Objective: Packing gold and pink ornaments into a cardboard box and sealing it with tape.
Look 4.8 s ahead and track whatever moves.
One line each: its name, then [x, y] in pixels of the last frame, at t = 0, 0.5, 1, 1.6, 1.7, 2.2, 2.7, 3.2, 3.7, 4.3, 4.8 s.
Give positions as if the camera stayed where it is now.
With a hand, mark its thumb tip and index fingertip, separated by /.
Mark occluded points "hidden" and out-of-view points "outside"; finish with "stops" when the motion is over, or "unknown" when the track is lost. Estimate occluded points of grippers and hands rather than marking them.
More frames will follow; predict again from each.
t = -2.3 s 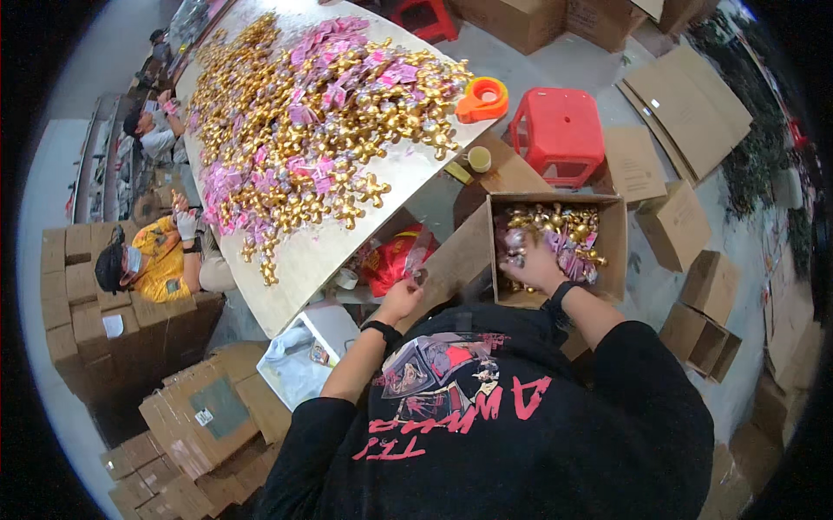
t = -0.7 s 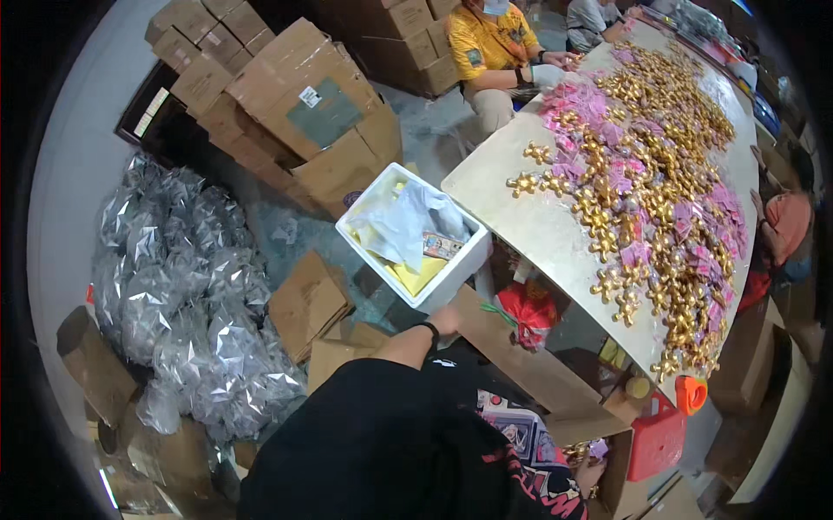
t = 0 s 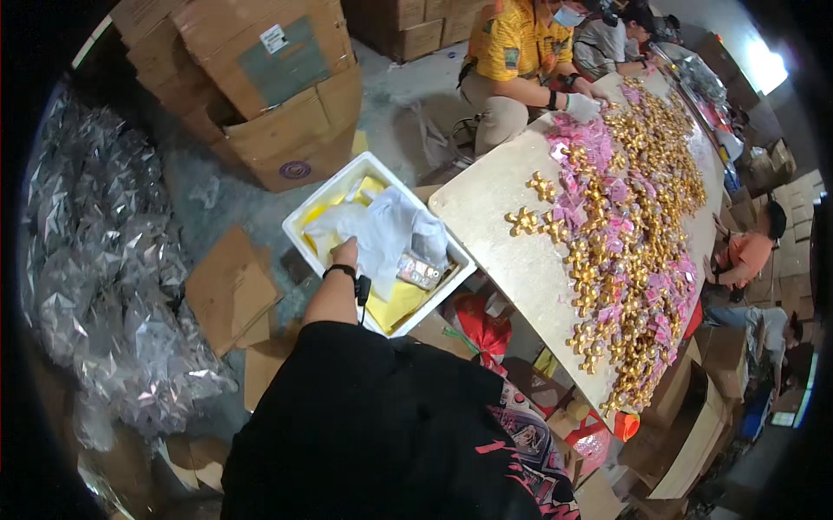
white wrapping sheet: [368, 237] [426, 242] [590, 365] [604, 386] [607, 384] [615, 399] [602, 475] [586, 516] [566, 512] [554, 502] [566, 511]
left hand: [353, 241]/[347, 244] [438, 255]/[437, 264] [528, 359]/[523, 357] [570, 322]/[559, 334] [572, 339]/[559, 349] [586, 377]/[570, 380] [602, 379]/[596, 367] [635, 413]/[637, 415] [578, 461]/[586, 448] [551, 450]/[556, 447] [568, 466]/[557, 465]
right hand: [550, 456]/[568, 449] [555, 423]/[570, 411] [576, 379]/[563, 370] [599, 413]/[591, 398] [593, 414]/[590, 396] [571, 419]/[629, 413] [582, 508]/[595, 503] outside outside [540, 519]/[545, 518] outside

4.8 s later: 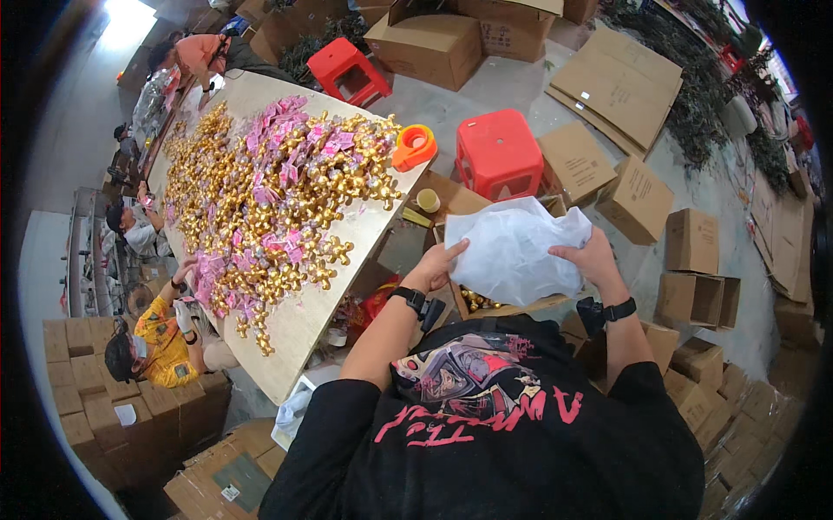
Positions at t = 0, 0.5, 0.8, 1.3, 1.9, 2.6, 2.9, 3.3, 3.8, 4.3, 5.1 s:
cardboard box of ornaments: [501, 266] [501, 266] [501, 266] [501, 266] [501, 266] [501, 266] [502, 263] [502, 264] [501, 267] [492, 266] [503, 247]
white wrapping sheet: [515, 250] [517, 265] [514, 265] [514, 256] [513, 256] [436, 293] [299, 381] [301, 432] [298, 412] stops
left hand: [464, 241]/[472, 248] [453, 258]/[450, 253] [451, 259]/[446, 253] [466, 279]/[456, 257] [497, 300]/[483, 257] [356, 336]/[347, 327] [320, 453]/[324, 455] [344, 476]/[347, 478] [339, 429]/[341, 430] [490, 283]/[462, 264] [532, 316]/[501, 272]
right hand: [554, 252]/[560, 227] [578, 246]/[599, 230] [525, 276]/[556, 239] [527, 251]/[526, 227] [514, 280]/[527, 238] [534, 268]/[541, 247] [570, 250]/[587, 242] [570, 258]/[585, 242] [574, 262]/[590, 244] [532, 273]/[553, 268] [525, 241]/[532, 263]

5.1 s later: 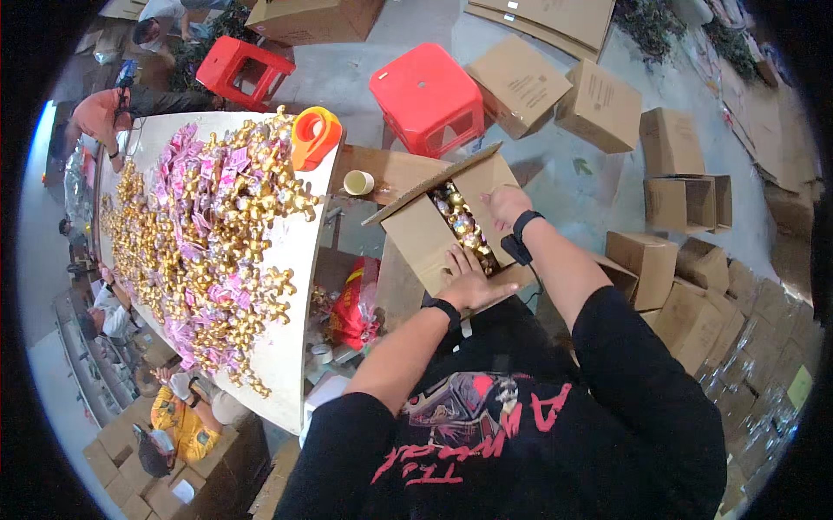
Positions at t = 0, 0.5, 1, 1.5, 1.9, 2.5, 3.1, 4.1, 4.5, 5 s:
cardboard box of ornaments: [456, 227] [460, 230] [467, 231] [464, 226] [466, 226] [473, 228] [459, 220] [463, 244] [460, 237] [470, 236]
orange tape dispenser: [315, 136] [315, 136] [315, 136] [315, 136] [315, 136] [315, 136] [315, 136] [315, 136] [344, 146] [490, 252]
left hand: [514, 289]/[466, 243] [491, 281]/[466, 260] [469, 260]/[457, 243] [466, 260]/[451, 239] [455, 253]/[423, 222] [489, 242]/[460, 191] [496, 258]/[466, 192] [474, 245]/[444, 211] [462, 268]/[426, 243] [453, 272]/[411, 251]
right hand: [485, 196]/[500, 219] [478, 224]/[499, 224] [467, 251]/[472, 245] [473, 273]/[479, 269] [450, 263]/[462, 267] [482, 239]/[479, 245] [479, 204]/[486, 176] [381, 174]/[371, 145] [360, 158]/[360, 141] [498, 268]/[505, 244]

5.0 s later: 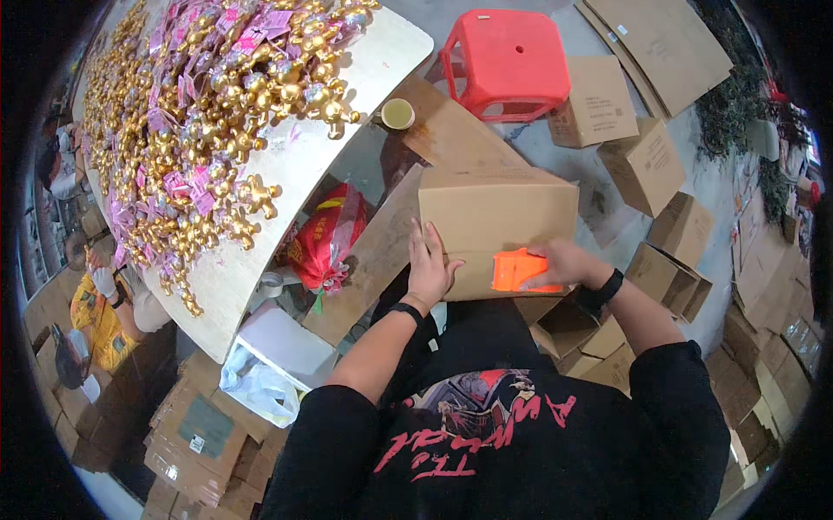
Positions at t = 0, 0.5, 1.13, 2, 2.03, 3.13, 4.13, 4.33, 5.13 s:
cardboard box of ornaments: [497, 234] [502, 228] [501, 222] [505, 223] [504, 221] [492, 231] [517, 228] stops
orange tape dispenser: [525, 270] [521, 255] [509, 242] [471, 242] [470, 243] [574, 228] [497, 342] [511, 342] [451, 319]
left hand: [460, 261]/[428, 222] [459, 250]/[443, 214] [471, 259]/[475, 229] [414, 224]/[421, 230] [416, 223]/[422, 229] [434, 225]/[429, 228] [452, 285]/[455, 288] [395, 228]/[395, 231] [466, 253]/[424, 235]
right hand: [524, 290]/[535, 264] [517, 270]/[517, 245] [505, 256]/[519, 238] [460, 256]/[488, 240] [458, 254]/[487, 239] [571, 237]/[574, 238] [496, 349]/[501, 344] [509, 343]/[517, 349] [446, 314]/[455, 316]

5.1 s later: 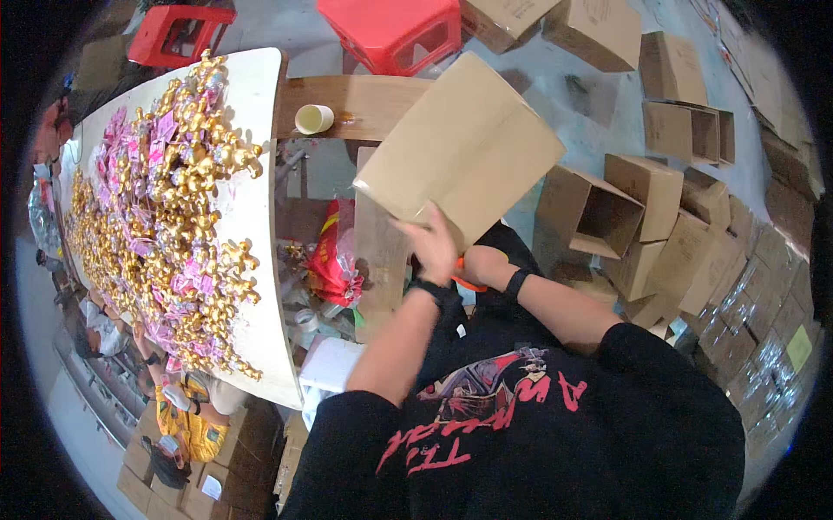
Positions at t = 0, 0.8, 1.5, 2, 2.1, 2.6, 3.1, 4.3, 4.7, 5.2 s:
cardboard box of ornaments: [459, 153] [422, 161] [465, 139] [465, 139] [465, 139] [465, 139] [465, 139] [450, 142] [451, 144] [433, 155]
orange tape dispenser: [466, 274] [536, 120] [445, 238] [484, 252] [487, 260] [586, 235] [535, 222] [537, 202] [529, 203] [435, 201]
left hand: [432, 204]/[388, 211] [412, 187]/[420, 184] [420, 169]/[411, 159] [443, 236]/[459, 240] [449, 242]/[463, 247] [380, 231]/[394, 237] [379, 202]/[376, 203] [422, 188]/[450, 182] [431, 197]/[462, 188] [379, 194]/[398, 198]
right hand: [460, 272]/[473, 269] [535, 128]/[533, 125] [437, 247]/[445, 233] [485, 264]/[488, 241] [491, 272]/[495, 249] [579, 240]/[594, 232] [524, 226]/[535, 221] [523, 208]/[532, 193] [529, 215]/[548, 199] [439, 209]/[438, 185]

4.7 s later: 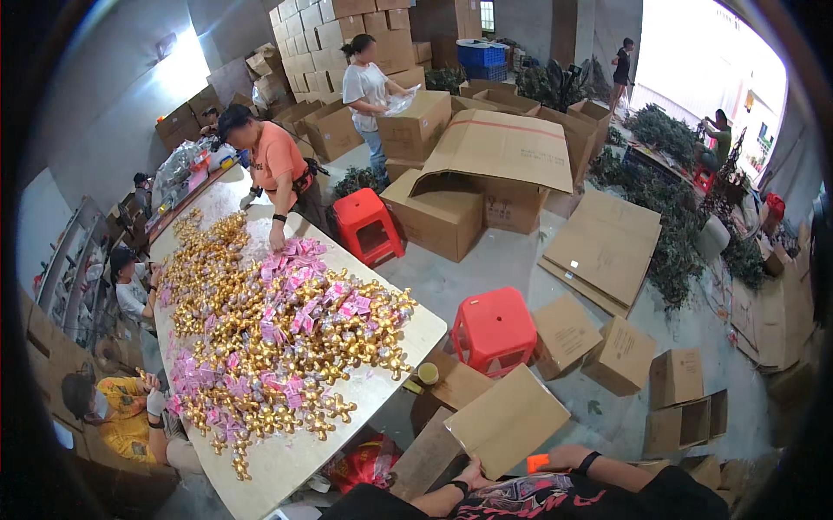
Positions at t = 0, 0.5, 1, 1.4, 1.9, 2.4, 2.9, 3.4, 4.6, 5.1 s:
cardboard box of ornaments: [508, 420] [508, 412] [508, 412] [508, 412] [508, 412] [508, 412] [501, 405] [522, 398] [541, 433] [519, 464]
orange tape dispenser: [541, 463] [494, 438] [485, 437] [499, 415] [412, 335] [414, 323] stops
left hand: [475, 452]/[496, 456] [460, 428]/[467, 435] [477, 443]/[474, 444] [482, 423]/[477, 424] [405, 333]/[398, 344] [405, 374]/[398, 375] outside outside [369, 513]/[367, 514] outside
right hand: [539, 470]/[553, 466] [494, 444]/[495, 435] [501, 415]/[483, 427] [540, 426]/[533, 438] outside [589, 438]/[594, 445] [531, 392]/[543, 397] [558, 370]/[563, 381] [556, 406]/[566, 413] [543, 429]/[556, 434]

